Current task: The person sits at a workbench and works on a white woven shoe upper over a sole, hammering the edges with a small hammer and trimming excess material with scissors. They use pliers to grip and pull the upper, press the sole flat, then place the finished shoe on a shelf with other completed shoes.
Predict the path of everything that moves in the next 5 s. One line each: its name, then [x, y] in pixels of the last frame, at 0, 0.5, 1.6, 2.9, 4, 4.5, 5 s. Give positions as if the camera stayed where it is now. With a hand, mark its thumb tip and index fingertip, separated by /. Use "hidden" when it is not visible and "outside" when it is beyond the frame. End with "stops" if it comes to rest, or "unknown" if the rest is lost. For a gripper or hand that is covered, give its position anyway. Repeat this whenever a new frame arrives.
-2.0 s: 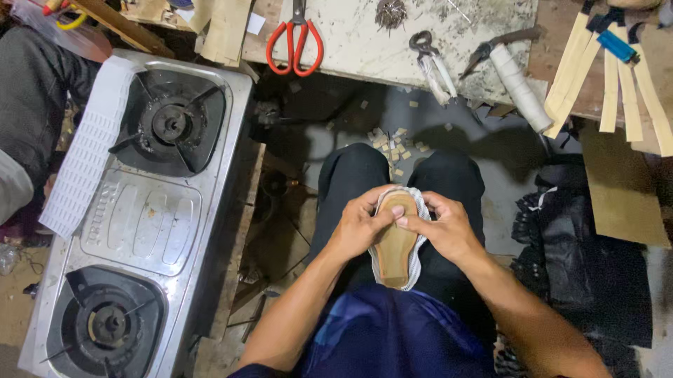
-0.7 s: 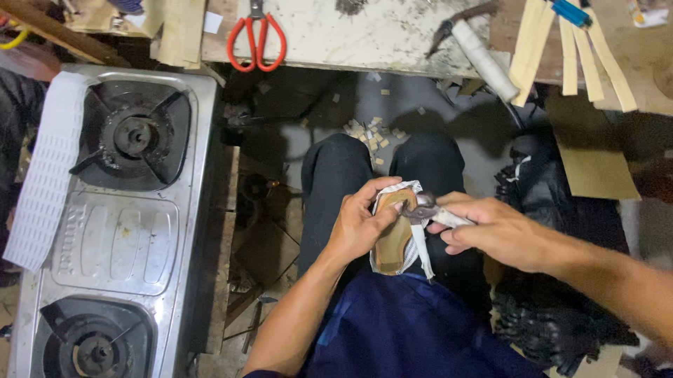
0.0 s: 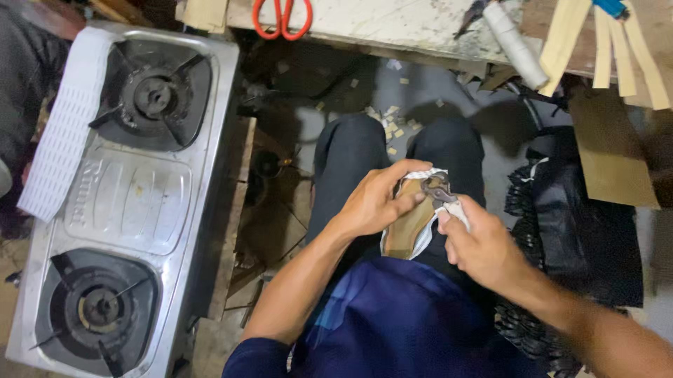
white woven shoe on wooden last: [412, 215] [409, 218] [401, 214] [376, 184] [404, 247] [406, 258] [404, 255]
pliers with white-wrapped handles: [450, 205] [445, 206] [421, 210] [445, 250] [457, 268] stops
left hand: [416, 199]/[425, 168] [415, 181]/[428, 173] [387, 196]/[401, 167] [342, 174]/[357, 163] [378, 219]/[383, 210] [374, 216]/[386, 214] [365, 213]/[436, 212]
right hand: [442, 217]/[443, 225] [438, 219]/[454, 233] [422, 222]/[434, 223] [416, 238]/[429, 213] [444, 229]/[442, 224] [446, 232]/[443, 232] [444, 219]/[440, 219]

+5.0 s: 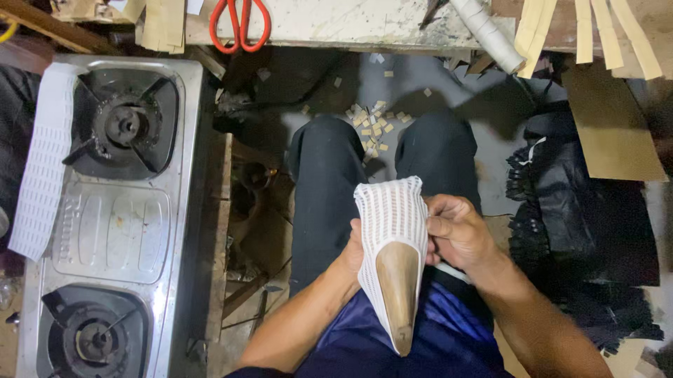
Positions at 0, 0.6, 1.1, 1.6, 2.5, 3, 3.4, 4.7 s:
white woven shoe on wooden last: [393, 260] [380, 163] [381, 179] [380, 182] [386, 170] [383, 173] [382, 174] [381, 153]
pliers with white-wrapped handles: [450, 271] [433, 260] [439, 183] [454, 169] [446, 175] [465, 173] [450, 178] [369, 207]
left hand: [348, 222]/[424, 212] [410, 191]/[393, 159] [412, 196]/[405, 170] [416, 192]/[405, 178] [414, 185]/[414, 167] [412, 187]/[408, 169] [409, 188]/[404, 175] [337, 185]/[335, 168]
right hand: [430, 220]/[427, 220] [431, 272]/[428, 248] [439, 198]/[427, 188] [454, 182]/[457, 188] [450, 197]/[456, 189] [453, 174]/[451, 189] [445, 174]/[446, 181] [371, 217]/[363, 197]

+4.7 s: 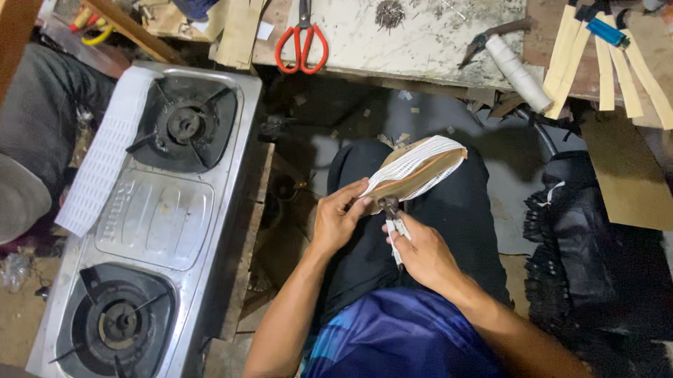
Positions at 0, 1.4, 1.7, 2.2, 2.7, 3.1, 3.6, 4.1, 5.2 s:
white woven shoe on wooden last: [410, 174] [416, 176] [417, 177] [419, 173] [418, 176] [419, 175] [438, 226] [409, 204] [433, 229]
pliers with white-wrapped handles: [395, 224] [418, 233] [420, 226] [416, 225] [443, 232] [408, 216] [513, 194] [455, 279] [473, 228]
left hand: [366, 200]/[366, 184] [382, 210]/[387, 186] [381, 214]/[389, 190] [389, 204]/[388, 190] [389, 205]/[386, 188] [383, 207]/[386, 182] [378, 231]/[387, 209] [365, 194]/[379, 180] [448, 220]/[437, 168]
right hand: [396, 233]/[389, 214] [414, 239]/[407, 231] [419, 233]/[413, 212] [422, 236]/[427, 232] [422, 222]/[419, 213] [406, 224]/[413, 221] [512, 195]/[492, 203] [442, 261]/[444, 244] [469, 242]/[459, 220]

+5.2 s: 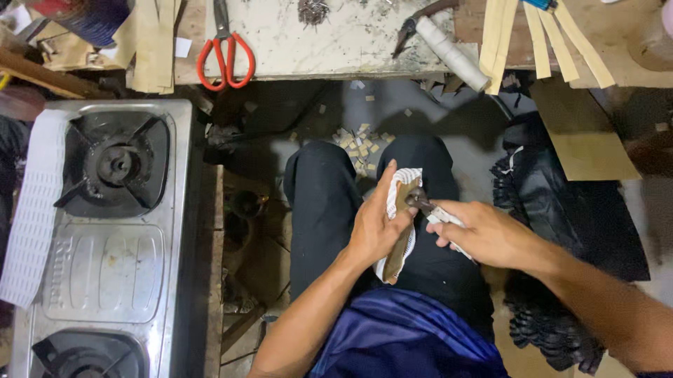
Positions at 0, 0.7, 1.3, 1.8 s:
pliers with white-wrapped handles: [439, 215] [442, 205] [450, 213] [457, 220]
left hand: [412, 213]/[393, 162] [427, 214]/[413, 161] [418, 202]/[420, 169] [420, 205]/[415, 172]
right hand: [436, 231]/[425, 209] [468, 225]/[438, 185] [459, 228]/[445, 193] [452, 231]/[447, 227]

